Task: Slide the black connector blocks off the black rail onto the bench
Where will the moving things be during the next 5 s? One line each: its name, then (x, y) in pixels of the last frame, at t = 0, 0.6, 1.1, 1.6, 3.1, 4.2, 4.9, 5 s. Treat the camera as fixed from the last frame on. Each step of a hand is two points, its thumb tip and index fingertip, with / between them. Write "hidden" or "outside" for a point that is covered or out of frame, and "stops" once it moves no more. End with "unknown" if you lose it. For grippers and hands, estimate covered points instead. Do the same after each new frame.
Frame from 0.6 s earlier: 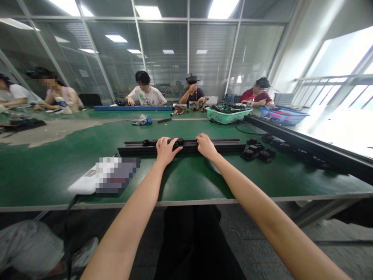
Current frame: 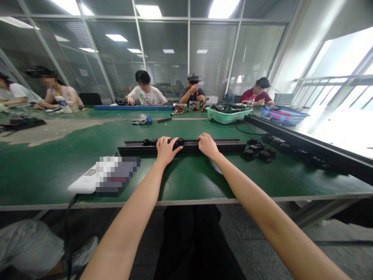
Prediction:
black connector block: (199, 142) (201, 142) (202, 141) (203, 141) (207, 141) (210, 141) stops
right hand: (201, 141)/(196, 142) (202, 141)/(196, 142) (204, 141)/(198, 143) (204, 140)/(199, 142) (209, 142)/(204, 143) (212, 142)/(207, 142) stops

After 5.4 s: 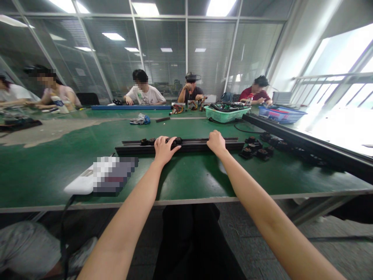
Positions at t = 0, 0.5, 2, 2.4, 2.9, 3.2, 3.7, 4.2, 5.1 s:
right hand: (212, 141)/(208, 140) (213, 140)/(209, 140) (214, 140)/(210, 139) (214, 140)/(211, 139) (215, 140)/(211, 139) (216, 137)/(212, 138) (218, 139)/(213, 138) (219, 139)/(214, 139) (222, 138)/(217, 138)

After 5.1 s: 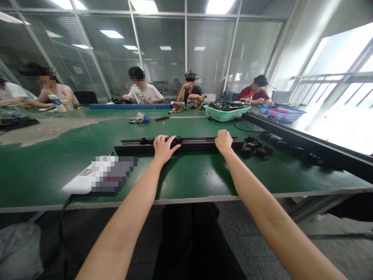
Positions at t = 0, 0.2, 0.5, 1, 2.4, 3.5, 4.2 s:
right hand: (221, 137)/(217, 137) (222, 137)/(218, 137) (222, 137)/(218, 137) (225, 137)/(221, 136) (227, 137)/(225, 135) (231, 137)/(230, 135) (233, 137)/(233, 135)

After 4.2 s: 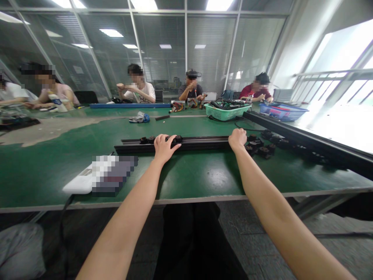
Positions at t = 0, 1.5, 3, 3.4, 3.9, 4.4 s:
right hand: (235, 135)/(234, 134) (242, 134)/(239, 132) (178, 144)/(170, 137) (180, 144)/(173, 139) (184, 142)/(176, 141) (185, 142)/(180, 142)

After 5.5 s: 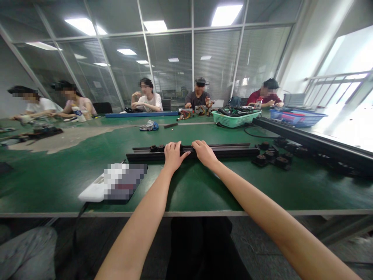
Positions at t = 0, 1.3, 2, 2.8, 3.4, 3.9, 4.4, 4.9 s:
black connector block: (193, 148) (197, 148) (200, 148) (203, 147) (204, 147) (207, 145) stops
right hand: (196, 148)/(190, 148) (199, 148)/(194, 149) (201, 148)/(195, 149) (203, 148)/(198, 149) (205, 147)/(200, 149) (208, 147)/(203, 148) stops

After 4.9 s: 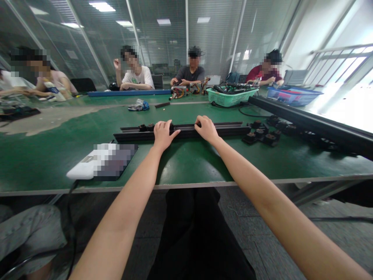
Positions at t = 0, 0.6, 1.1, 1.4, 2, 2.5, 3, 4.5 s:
black connector block: (199, 124) (200, 124) (201, 124) (201, 124) (202, 124) (205, 123) (206, 123) (209, 123)
right hand: (198, 125)/(194, 126) (200, 124)/(195, 124) (201, 124)/(196, 124) (201, 124)/(197, 124) (203, 124)/(199, 124) (206, 123)/(202, 124) (208, 124)/(203, 124) (211, 124)/(206, 125)

